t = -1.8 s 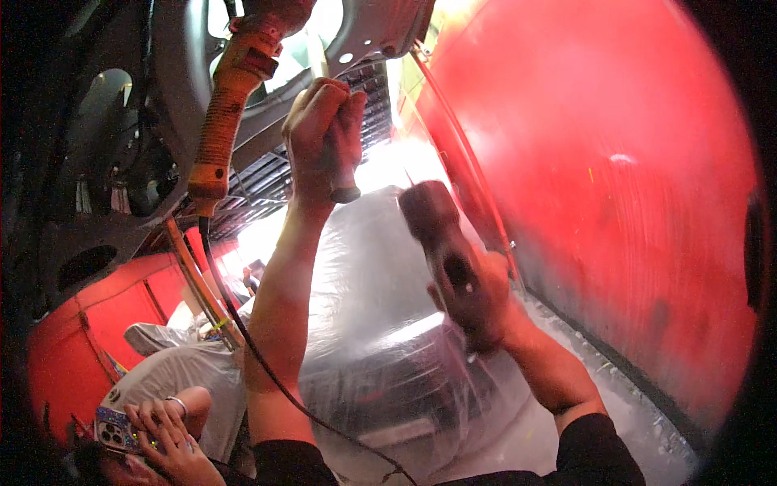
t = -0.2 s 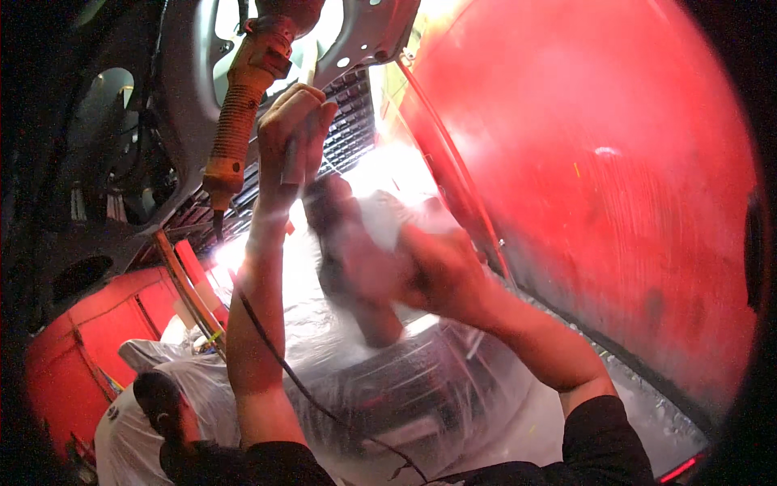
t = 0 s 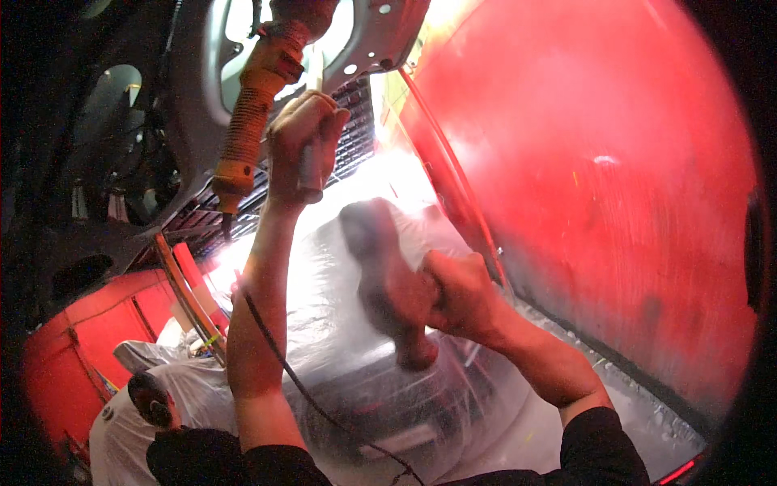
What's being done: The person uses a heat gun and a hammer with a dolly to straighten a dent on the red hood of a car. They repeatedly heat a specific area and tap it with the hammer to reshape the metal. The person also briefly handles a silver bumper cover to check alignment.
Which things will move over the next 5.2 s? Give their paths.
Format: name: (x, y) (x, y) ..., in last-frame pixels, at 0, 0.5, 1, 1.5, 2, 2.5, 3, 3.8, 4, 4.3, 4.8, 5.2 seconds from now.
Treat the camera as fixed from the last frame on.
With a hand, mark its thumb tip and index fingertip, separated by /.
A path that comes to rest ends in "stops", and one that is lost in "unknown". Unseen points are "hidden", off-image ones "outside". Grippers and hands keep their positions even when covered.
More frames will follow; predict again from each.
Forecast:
ball-peen hammer: (401, 289) (388, 339) (395, 322) (378, 258) (391, 380) (385, 327) (394, 333) (385, 316) (375, 354) (366, 355) (351, 304) (428, 309)
long steel chisel: (312, 128) (308, 124) (308, 128) (309, 128) (300, 131) (309, 135) (322, 138) (314, 144) (310, 146) (304, 147) (302, 146) (341, 165)
left hand: (343, 113)/(329, 120) (342, 102)/(330, 115) (338, 109)/(327, 121) (334, 111)/(323, 122) (336, 110)/(325, 120) (341, 120)/(326, 130) (347, 117)/(335, 125) (344, 126)/(333, 132) (342, 129)/(329, 137) (333, 127)/(324, 136) (332, 130)/(319, 140) (374, 157)/(356, 166)
right hand: (403, 294)/(430, 278) (387, 331)/(417, 288) (396, 335)/(428, 290) (382, 288)/(407, 253) (393, 368)/(421, 323) (390, 331)/(416, 286) (397, 314)/(424, 284) (392, 321)/(417, 295) (387, 326)/(407, 304) (377, 337)/(397, 308) (369, 315)/(389, 286) (421, 324)/(438, 294)

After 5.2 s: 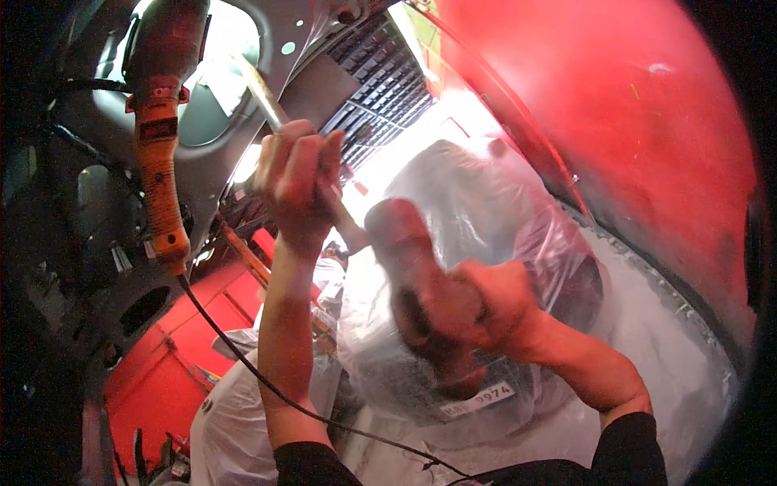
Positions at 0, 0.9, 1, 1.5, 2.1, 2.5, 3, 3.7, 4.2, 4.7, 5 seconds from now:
ball-peen hammer: (439, 301) (433, 227) (419, 237) (435, 189) (439, 228) (440, 266) (437, 323) (428, 266) (431, 201) (452, 162) (480, 142)
long steel chisel: (303, 158) (321, 124) (314, 119) (322, 125) (334, 151) (326, 170) (331, 211) (326, 170) (330, 152) (346, 146) (345, 125)
left hand: (340, 133)/(322, 152) (373, 158)/(367, 147) (371, 149)/(358, 139) (362, 140)/(348, 119) (343, 190)/(359, 151) (327, 160)/(296, 129) (344, 216)/(328, 186) (252, 282)/(251, 265) (386, 405)/(367, 367) (300, 113)/(332, 99) (301, 79)/(321, 80)
right hand: (433, 318)/(451, 281) (402, 245)/(406, 205) (402, 253)/(400, 174) (385, 230)/(394, 201) (399, 267)/(390, 212) (396, 291)/(411, 270) (428, 343)/(427, 318) (412, 294)/(403, 269) (401, 233)/(385, 213) (414, 193)/(387, 160) (436, 171)/(417, 152)

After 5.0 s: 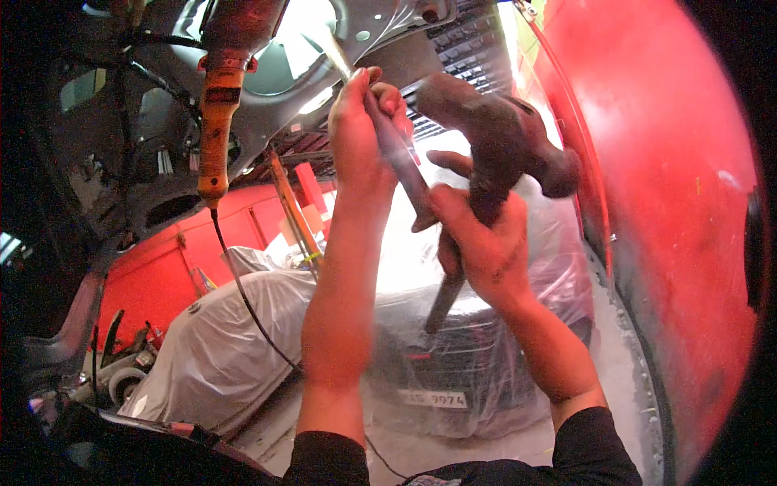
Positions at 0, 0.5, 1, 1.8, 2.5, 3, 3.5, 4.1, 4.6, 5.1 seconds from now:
ball-peen hammer: (490, 185) (527, 270) (542, 314) (531, 311) (530, 297) (491, 250) (526, 312) (522, 314) (502, 303) (486, 282)
long steel chisel: (381, 128) (390, 92) (391, 87) (387, 91) (398, 85) (394, 80) (384, 97) (381, 98) (384, 96) (373, 98)
left hand: (359, 72)/(377, 76) (371, 50)/(388, 65) (363, 36)/(377, 53) (360, 39)/(377, 60) (366, 36)/(386, 53) (368, 35)/(383, 48) (362, 49)/(379, 68) (361, 53)/(373, 66) (360, 47)/(367, 59) (357, 49)/(367, 62)
right hand: (438, 198)/(436, 171) (472, 282)/(489, 245) (476, 291)/(491, 276) (477, 292)/(483, 281) (481, 293)/(486, 273) (460, 257)/(473, 244) (484, 295)/(492, 285) (483, 297)/(490, 299) (459, 291)/(471, 282) (462, 267)/(466, 264)

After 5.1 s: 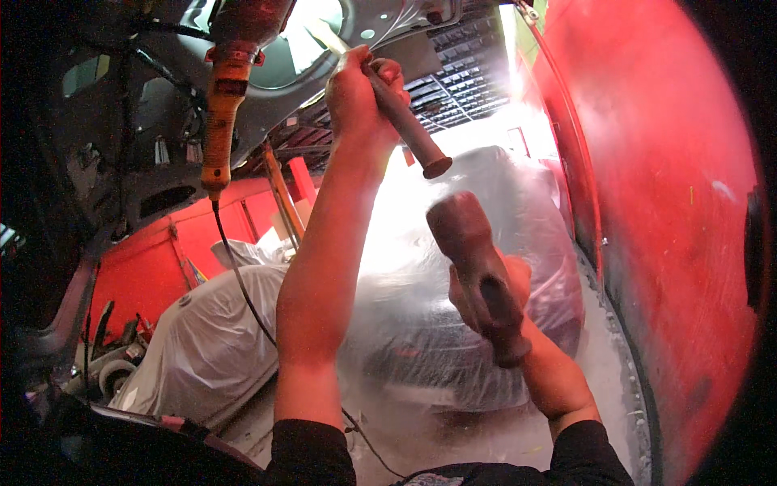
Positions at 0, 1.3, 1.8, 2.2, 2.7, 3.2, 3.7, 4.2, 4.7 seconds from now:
ball-peen hammer: (483, 279) (484, 226) (487, 229) (512, 241) (503, 221) (463, 213) (529, 256) (492, 277) (460, 246)
long steel chisel: (381, 95) (371, 81) (361, 64) (361, 65) (359, 66) (349, 66) (378, 108) (368, 93) (364, 86)
left hand: (368, 46)/(377, 59) (358, 38)/(362, 48) (345, 31)/(358, 44) (345, 36)/(358, 48) (348, 33)/(357, 39) (344, 35)/(358, 42) (363, 53)/(375, 63) (348, 36)/(366, 45) (349, 29)/(359, 41)
right hand: (461, 264)/(464, 261) (459, 241)/(464, 225) (455, 237)/(464, 209) (477, 236)/(477, 217) (468, 232)/(473, 206) (448, 218)/(448, 189) (481, 255)/(491, 240) (455, 277)/(483, 271) (439, 249)/(469, 253)

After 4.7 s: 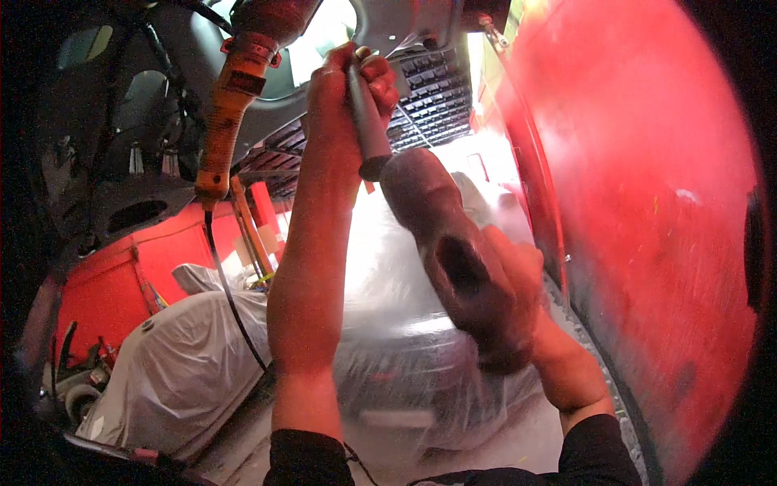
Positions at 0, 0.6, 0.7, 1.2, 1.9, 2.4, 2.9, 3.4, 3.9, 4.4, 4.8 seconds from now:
ball-peen hammer: (461, 262) (492, 296) (513, 311) (483, 306) (544, 303) (499, 348) (508, 357) (464, 370) (425, 398) (437, 465) (409, 458)
long steel chisel: (361, 103) (375, 98) (385, 93) (385, 100) (397, 149) (429, 215) (482, 252) (454, 243) (415, 277) (397, 237) (369, 186)
left hand: (352, 43)/(363, 57) (355, 34)/(371, 49) (361, 31)/(379, 49) (356, 31)/(373, 44) (373, 91)/(394, 102) (429, 234)/(443, 239) (435, 433)/(449, 399) (303, 391)/(320, 398) (394, 324)/(423, 331) (389, 262)/(421, 269) (355, 190)/(390, 197)
right hand: (441, 267)/(471, 269) (467, 280)/(472, 277) (479, 289)/(478, 279) (455, 284)/(485, 283) (486, 293)/(497, 271) (472, 354)/(470, 337) (467, 363)/(475, 351) (436, 358)/(441, 355) (410, 382)/(430, 365) (432, 427)/(453, 417) (409, 428)/(419, 436)

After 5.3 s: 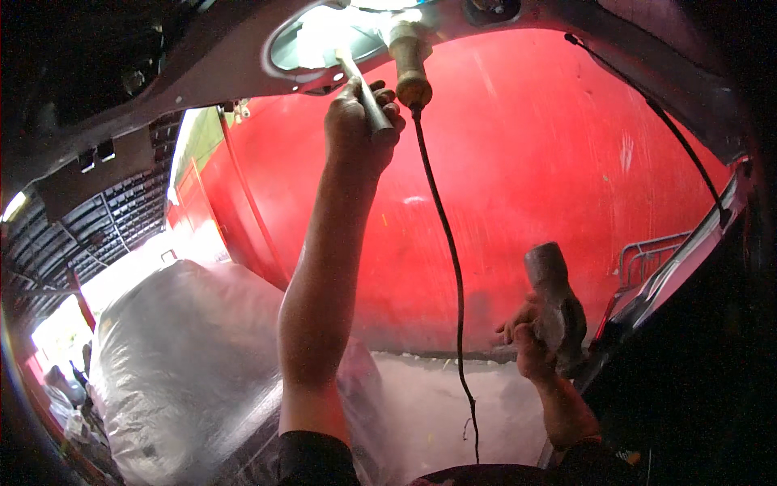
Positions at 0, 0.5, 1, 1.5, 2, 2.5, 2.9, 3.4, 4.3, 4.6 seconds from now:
ball-peen hammer: (552, 313) (571, 287) (559, 294) (520, 261) (559, 241) (539, 253) (536, 261) (545, 288) (508, 437) outside
long steel chisel: (362, 92) (336, 72) (335, 68) (340, 70) (362, 95) (366, 99) (372, 123) (357, 165) (488, 429) (513, 470)
left hand: (353, 80)/(376, 83) (332, 58)/(346, 59) (331, 55)/(346, 60) (333, 55)/(352, 57) (357, 81)/(374, 88) (364, 85)/(376, 90) (382, 112)/(378, 119) (365, 166)/(359, 166) (473, 432)/(487, 430) (509, 446)/(522, 447)
right hand: (518, 322)/(522, 300) (525, 317)/(531, 292) (531, 307)/(520, 297) (491, 293)/(500, 263) (525, 249)/(529, 232) (510, 262)/(524, 236) (513, 265)/(513, 259) (516, 298)/(519, 289) (507, 451)/(517, 438) outside

